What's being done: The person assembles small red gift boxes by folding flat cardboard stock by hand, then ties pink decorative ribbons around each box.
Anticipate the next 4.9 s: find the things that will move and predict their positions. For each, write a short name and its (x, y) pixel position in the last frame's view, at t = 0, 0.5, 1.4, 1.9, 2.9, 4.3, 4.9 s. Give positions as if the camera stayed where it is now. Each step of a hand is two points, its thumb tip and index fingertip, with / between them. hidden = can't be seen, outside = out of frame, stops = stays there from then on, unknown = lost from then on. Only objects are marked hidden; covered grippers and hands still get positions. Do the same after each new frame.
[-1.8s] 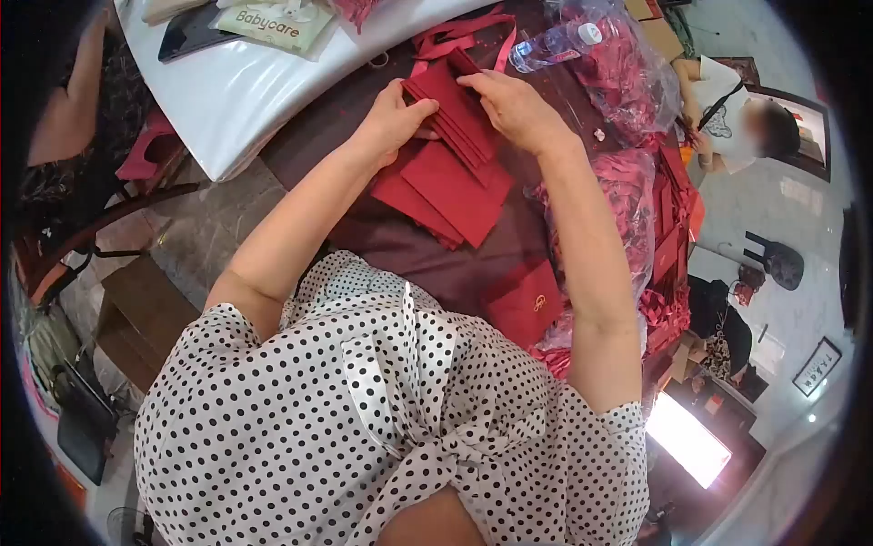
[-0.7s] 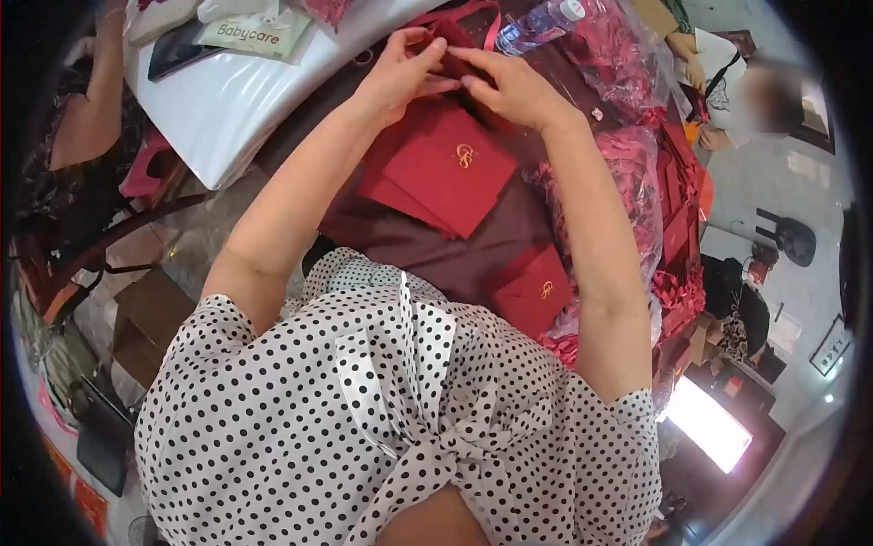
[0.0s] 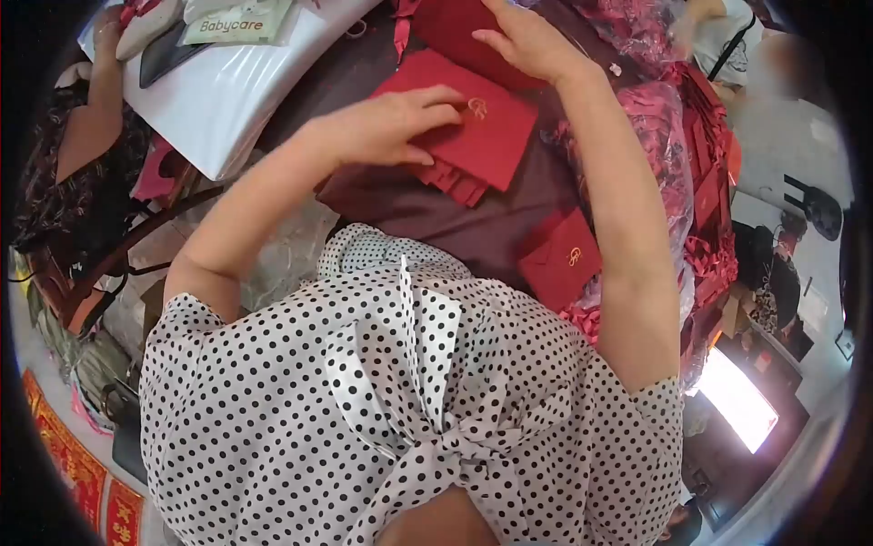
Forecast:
stack of flat red gift boxes: (464, 34) (491, 45) (473, 51) (473, 49) (500, 66) (551, 68) (535, 72)
left hand: (427, 174)/(471, 127) (458, 74)/(464, 62) (392, 139)/(426, 105) (423, 69)/(431, 47) (525, 20)/outside (408, 48)/(403, 41) (542, 40)/(506, 16)
right hand: (485, 34)/outside (482, 36)/outside (489, 53)/(489, 4) (481, 48)/(482, 6) (508, 85)/(548, 41) (589, 57)/(611, 58) (551, 57)/(595, 88)

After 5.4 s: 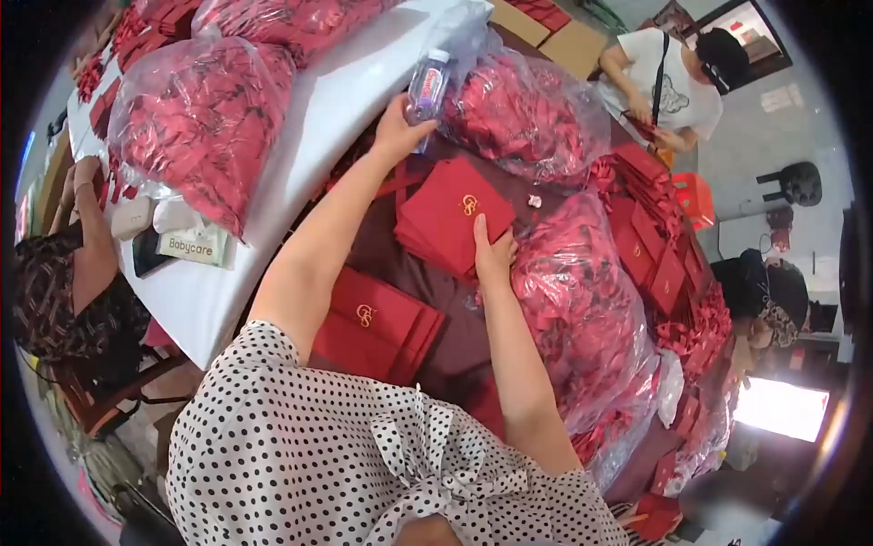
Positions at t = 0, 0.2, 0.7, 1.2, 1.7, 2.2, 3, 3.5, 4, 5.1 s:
stack of flat red gift boxes: (375, 328) (375, 328) (375, 328) (375, 328) (368, 320) (368, 322) (368, 347) (370, 345) (368, 344) (362, 341)
clear plastic water bottle: (427, 93) (423, 83) (419, 126) hidden hidden hidden hidden hidden hidden hidden
left hand: (444, 134)/(421, 115) (432, 120)/(407, 89) (444, 193)/(415, 180) (347, 235)/(346, 218) (310, 344)/(323, 341) (359, 358)/(369, 349) (360, 363)/(335, 328) (362, 358)/(329, 320) stops
right hand: (476, 221)/(510, 228) (474, 224)/(510, 229) (486, 219)/(498, 223) (443, 271)/(484, 238) (382, 361)/(377, 302) (385, 352)/(381, 292) (377, 370)/(388, 326) (387, 356)/(389, 327) (374, 374)/(386, 335) (366, 384)/(377, 338)

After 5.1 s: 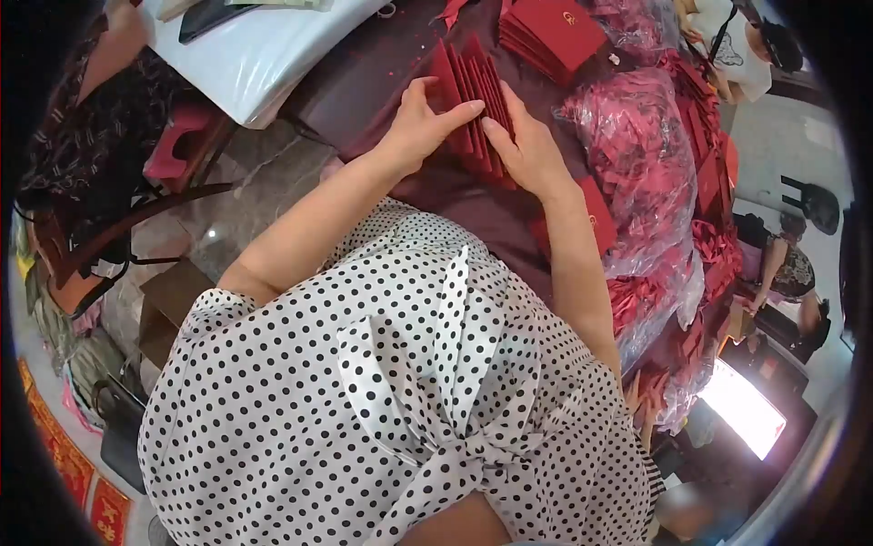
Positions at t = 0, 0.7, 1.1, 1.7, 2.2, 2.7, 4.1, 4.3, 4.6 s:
stack of flat red gift boxes: (467, 104) (472, 108) (476, 108) (478, 108) (475, 106) (470, 104) (394, 71) stops
left hand: (473, 105)/(437, 78) (476, 99)/(442, 74) (481, 102)/(445, 77) (479, 103)/(442, 76) (480, 104)/(441, 80) (448, 95)/(447, 83) (373, 75)/(342, 75) (456, 104)/(446, 87) (519, 42)/(532, 56)
right hand: (490, 122)/(506, 83) (505, 112)/(503, 88) (522, 107)/(527, 77) (514, 102)/(515, 84) (504, 112)/(509, 93) (497, 122)/(504, 92) (575, 65)/(581, 60) (590, 25)/(605, 20) (541, 13)/(555, 4)

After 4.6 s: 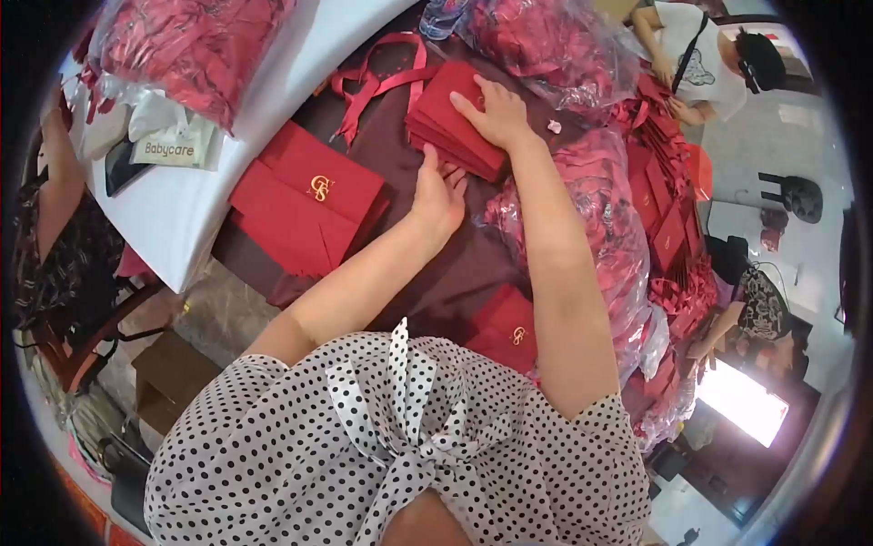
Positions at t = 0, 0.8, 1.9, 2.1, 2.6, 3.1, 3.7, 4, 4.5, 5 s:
stack of flat red gift boxes: (457, 120) (459, 174) (461, 179) (461, 178) (458, 179) (458, 180) (458, 182) (460, 182) (438, 196) (523, 156)
left hand: (424, 150)/(445, 156) (464, 173)/(425, 157) (470, 171)/(430, 157) (468, 171)/(431, 157) (468, 171)/(430, 156) (465, 169)/(432, 153) (469, 170)/(429, 155) (468, 171)/(427, 155) (453, 149)/(464, 156) (438, 142)/(450, 141)
right hand: (449, 102)/(472, 77) (495, 151)/(488, 146) (497, 156)/(490, 142) (485, 160)/(488, 145) (474, 173)/(477, 147) (471, 188)/(466, 143) (462, 206)/(471, 161) (480, 190)/(479, 155) (432, 224)/(495, 146) (453, 200)/(462, 160)

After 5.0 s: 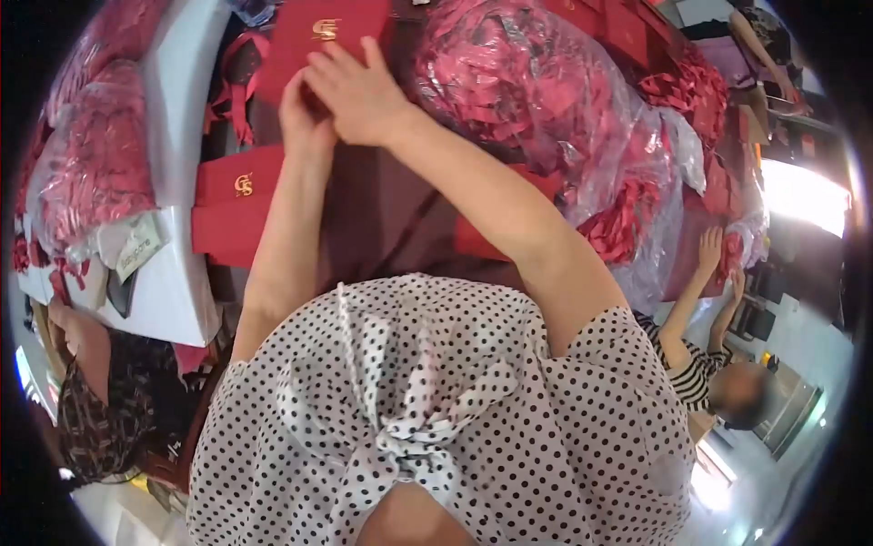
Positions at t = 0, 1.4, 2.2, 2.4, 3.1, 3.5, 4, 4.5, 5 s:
stack of flat red gift boxes: (325, 41) (316, 179) stops
stack of flat red gift boxes: (491, 225) (454, 221) (433, 245) (432, 258) (418, 271) (459, 236) (404, 269) stops
left hand: (275, 91)/(287, 81) (453, 232)/(426, 216) (423, 266)/(386, 223) (416, 261)/(403, 215) (373, 239)/(374, 207) (379, 211)/(378, 202) (426, 294)/(374, 223) (418, 269)/(369, 214) (414, 267)/(364, 214)
right hand: (312, 124)/(289, 89) (447, 188)/(478, 158) (451, 248)/(471, 197) (442, 284)/(467, 235) (417, 319)/(437, 227) (487, 230)/(480, 196) (413, 260)/(406, 222) (435, 248)/(419, 228) (428, 262)/(427, 226)

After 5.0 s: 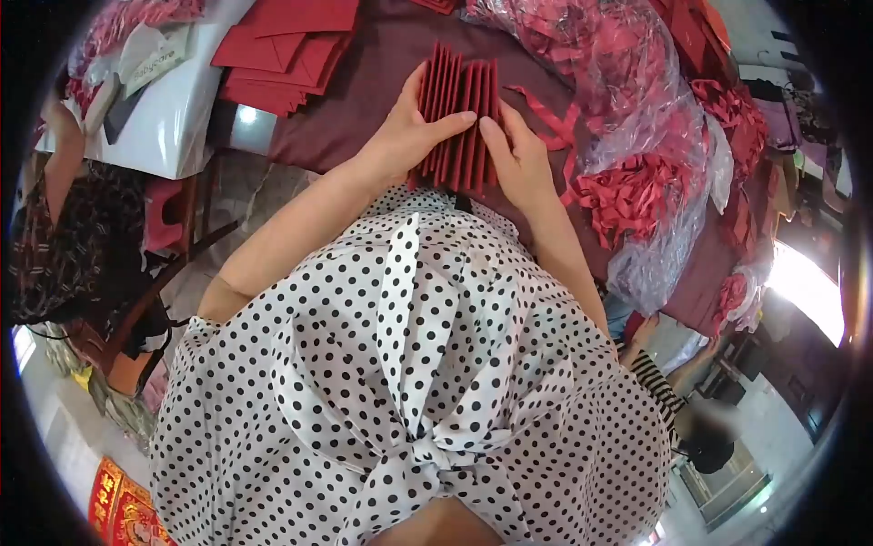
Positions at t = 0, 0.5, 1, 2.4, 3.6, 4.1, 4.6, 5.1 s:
stack of flat red gift boxes: (457, 120) (460, 117) (457, 116) (517, 119) hidden hidden hidden hidden
flat red gift box with gold logo: hidden hidden hidden hidden hidden (279, 354) (279, 354) (284, 330)
left hand: (472, 116)/(428, 67) (474, 116)/(427, 69) (465, 96)/(431, 66) (506, 102)/(509, 92) (248, 386)/(251, 382) (274, 388)/(281, 383) (250, 337)/(261, 340) (291, 342)/(290, 345)
right hand: (486, 121)/(492, 95) (479, 121)/(506, 78) (468, 129)/(481, 88) (491, 114)/(497, 69) (138, 511)/(125, 513) (151, 543)/outside (226, 406)/(226, 400) (281, 337)/(278, 338)

